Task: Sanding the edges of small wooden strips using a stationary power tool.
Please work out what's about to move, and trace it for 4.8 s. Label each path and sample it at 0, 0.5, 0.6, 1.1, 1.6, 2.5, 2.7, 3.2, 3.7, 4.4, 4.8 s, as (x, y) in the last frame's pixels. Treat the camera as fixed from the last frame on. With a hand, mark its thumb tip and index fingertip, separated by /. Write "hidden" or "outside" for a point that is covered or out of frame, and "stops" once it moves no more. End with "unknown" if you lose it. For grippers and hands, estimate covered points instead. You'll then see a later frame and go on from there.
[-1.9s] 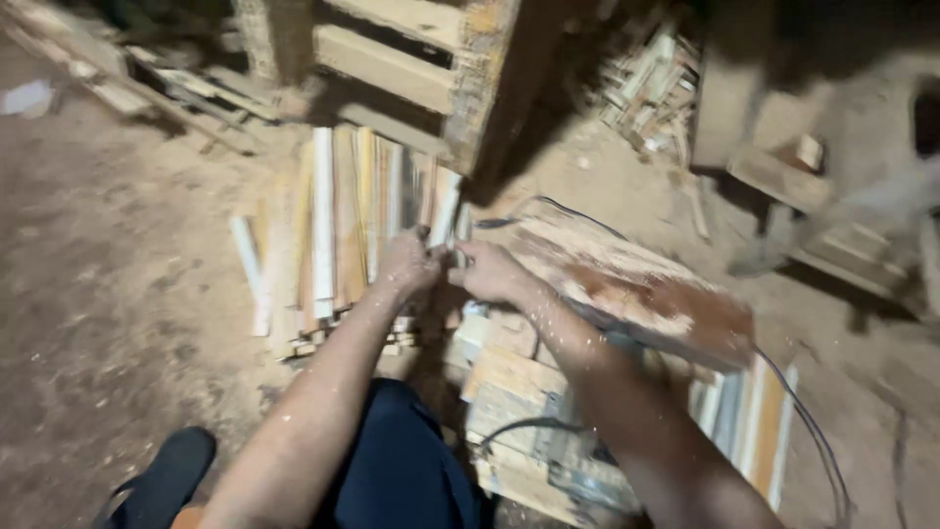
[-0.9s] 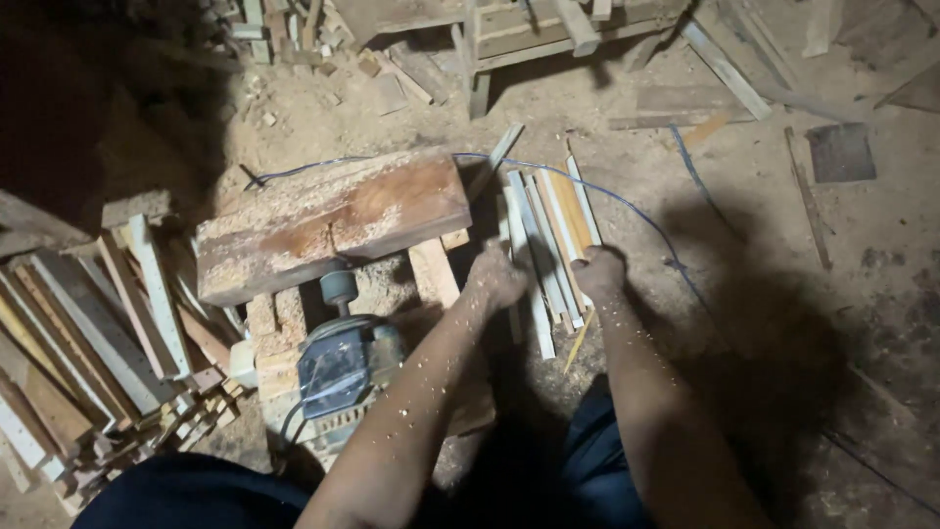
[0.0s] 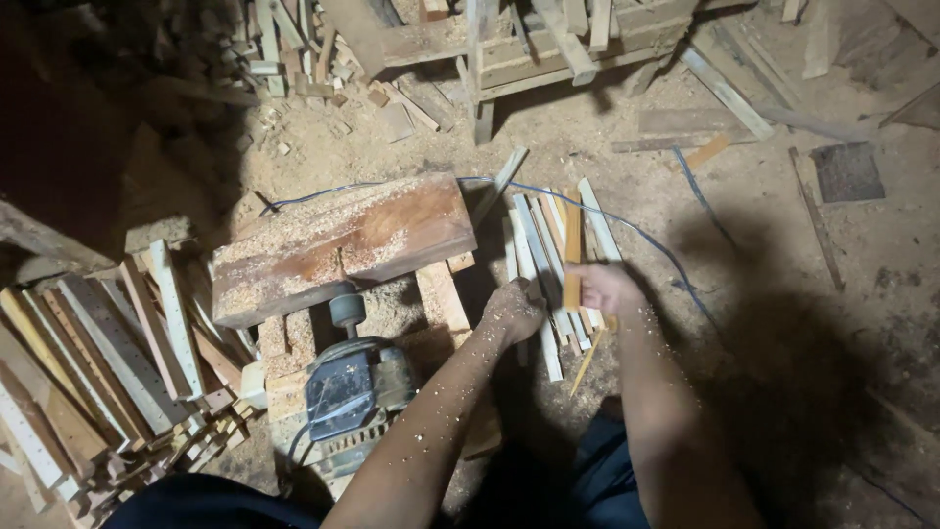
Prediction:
orange wooden strip: (573, 247) (464, 209) (415, 221) (357, 228) (372, 223) (381, 223) (379, 221) (357, 226) (361, 228) (350, 231) (351, 233)
left hand: (540, 298)/(531, 284) (402, 212)/(405, 221) (345, 219)/(354, 229) (271, 257)/(261, 242) (303, 260)/(297, 245) (311, 262)/(303, 250) (310, 258)/(304, 249) (300, 260)/(292, 248) (303, 263)/(294, 253) stops
right hand: (548, 254)/(563, 280) (429, 208)/(436, 231) (392, 230)/(402, 225) (329, 247)/(318, 228) (330, 251)/(326, 228) (340, 254)/(339, 233) (341, 250)/(340, 227) (334, 249)/(337, 223) (338, 252)/(342, 228) (323, 251)/(325, 229) (323, 256)/(327, 234)

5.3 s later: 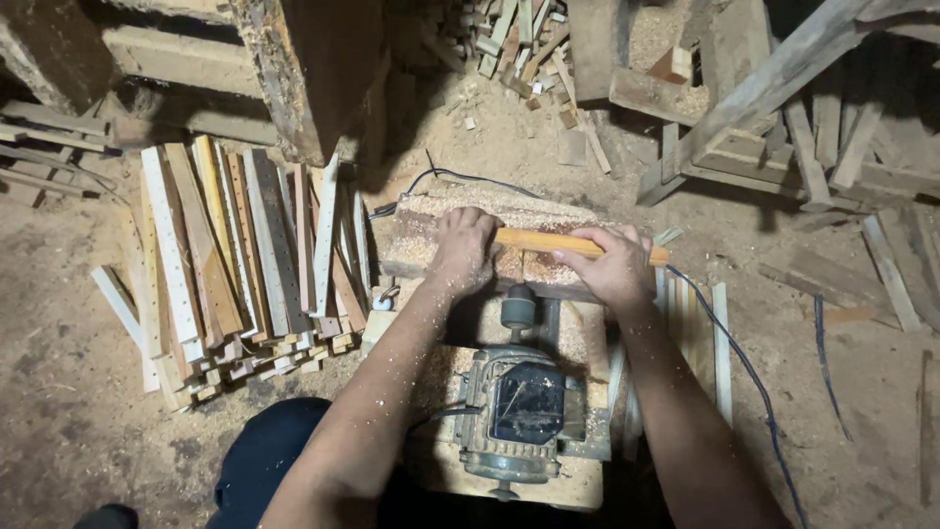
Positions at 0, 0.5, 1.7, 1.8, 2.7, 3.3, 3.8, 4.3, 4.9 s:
orange wooden strip: (562, 244) (560, 245) (547, 245) (546, 247) (526, 243) (509, 238) (507, 239) (493, 236) (488, 239)
right hand: (556, 257)/(574, 237) (552, 258)/(570, 239) (552, 257)/(569, 239) (552, 261)/(567, 243) (559, 261)/(574, 242) (555, 259)/(569, 237) (556, 260)/(574, 233) (543, 254)/(554, 233) (544, 263)/(555, 241)

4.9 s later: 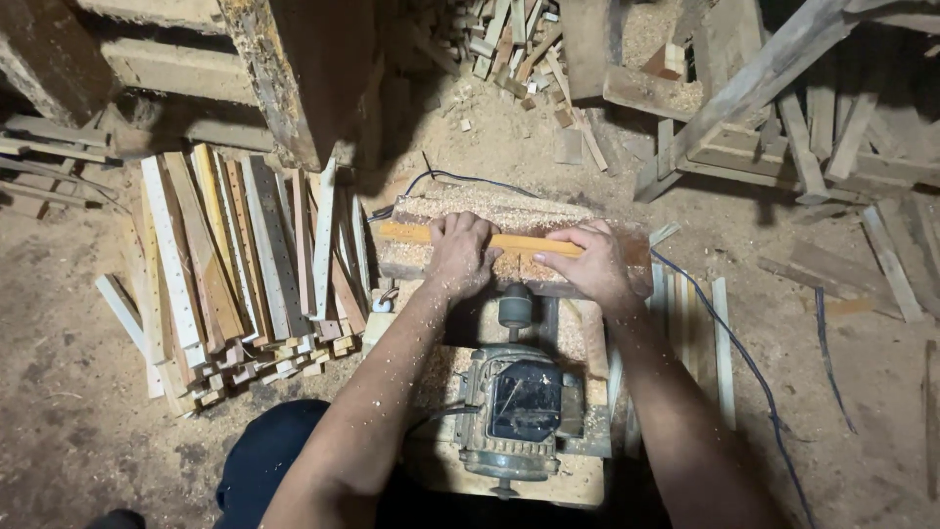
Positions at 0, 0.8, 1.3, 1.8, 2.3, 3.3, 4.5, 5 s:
orange wooden strip: (483, 240) (469, 236) (457, 233) (452, 231) (441, 231) (434, 233) (570, 230) (600, 238)

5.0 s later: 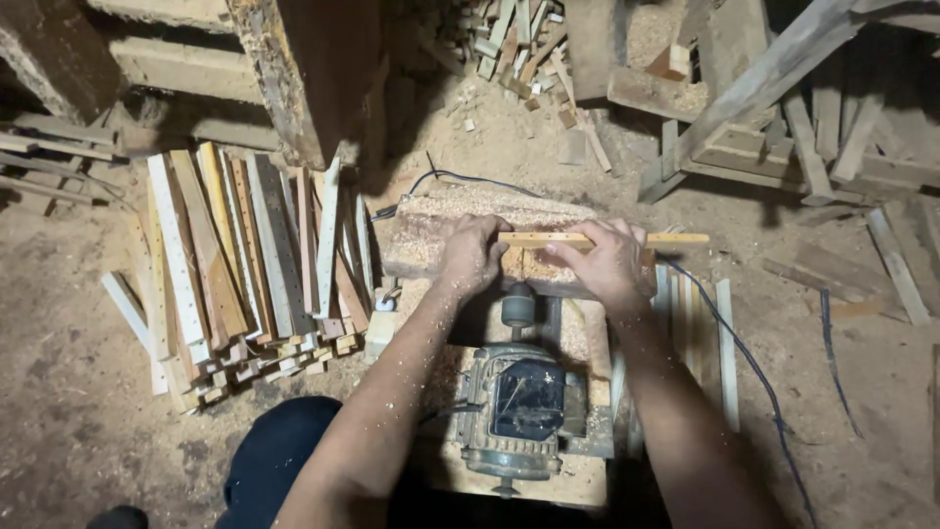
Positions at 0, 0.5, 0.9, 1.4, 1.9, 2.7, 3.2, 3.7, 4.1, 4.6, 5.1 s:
orange wooden strip: (604, 238) (612, 240) (612, 245) (597, 246) (599, 248) (581, 243) (579, 242) (565, 242) (563, 245) (546, 240) (544, 244)
left hand: (507, 247)/(508, 232) (513, 250)/(514, 236) (511, 252)/(511, 241) (505, 249)/(498, 239) (506, 252)/(499, 242) (502, 247)/(496, 240) (499, 247)/(495, 239) stops

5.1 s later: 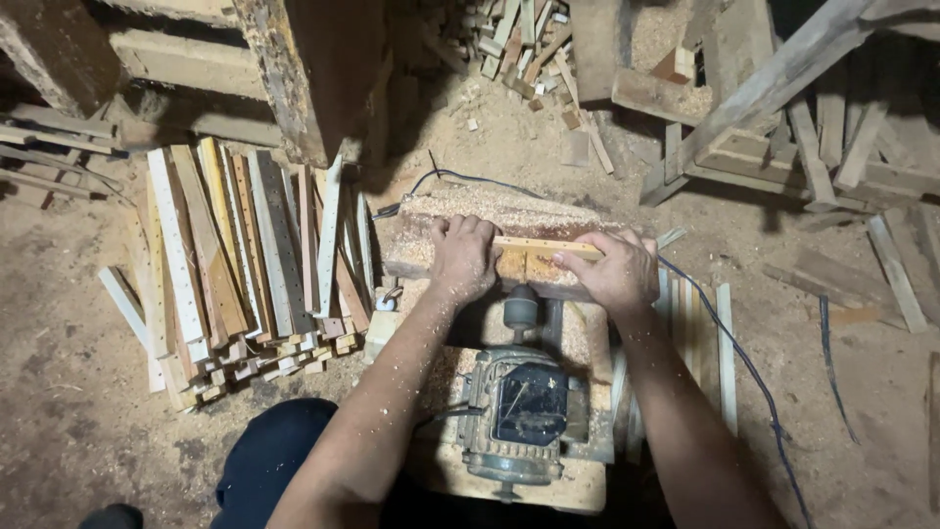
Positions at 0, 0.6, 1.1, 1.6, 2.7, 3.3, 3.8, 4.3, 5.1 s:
orange wooden strip: (548, 247) (526, 241) (514, 237) (507, 240) (488, 239) (474, 236) (472, 240) (457, 235) (441, 232)
right hand: (557, 257)/(575, 249) (541, 254)/(560, 244) (557, 252)/(575, 237) (557, 257)/(569, 244) (542, 257)/(552, 245) (546, 256)/(553, 243) (547, 258)/(553, 245) (544, 253)/(549, 242) (543, 252)/(544, 240)

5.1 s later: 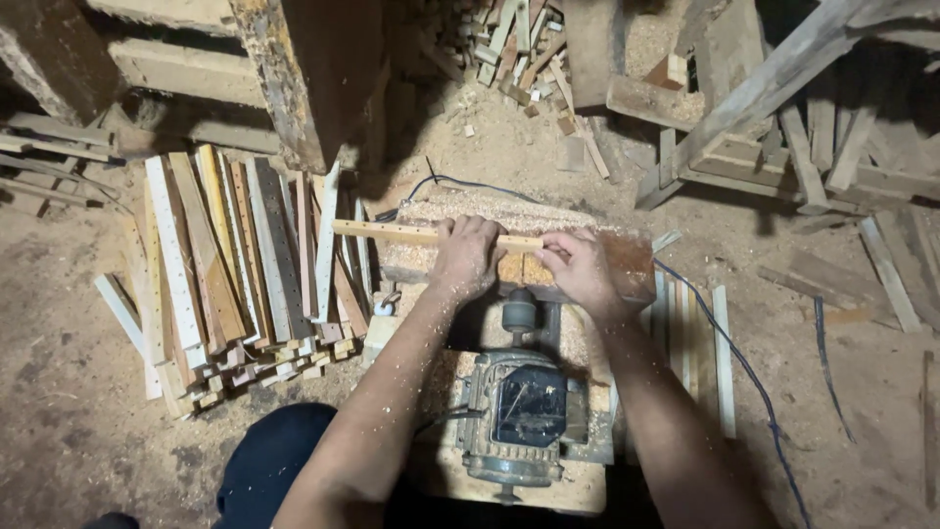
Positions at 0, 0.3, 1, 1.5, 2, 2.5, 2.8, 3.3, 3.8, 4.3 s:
orange wooden strip: (439, 235) (439, 236) (440, 235) (414, 215) (300, 238) (317, 240) stops
pale yellow wooden strip: hidden hidden hidden (690, 337) (690, 337) (690, 337) (690, 337) (690, 337) (719, 368) (747, 290)
left hand: (503, 250)/(499, 241) (505, 249)/(499, 242) (499, 248)/(497, 240) (408, 235)/(412, 221) (283, 236)/(284, 231) (412, 221)/(398, 201) (581, 256)/(562, 222) (724, 381)/(710, 356) (710, 404)/(692, 385) (689, 300)/(686, 297)
right hand: (542, 255)/(542, 242) (540, 254)/(541, 245) (538, 254)/(538, 244) (474, 237)/(470, 206) (271, 275)/(285, 254) (392, 265)/(378, 244) (604, 266)/(613, 235) (702, 389)/(704, 388) (726, 405)/(724, 409) (715, 299)/(701, 308)

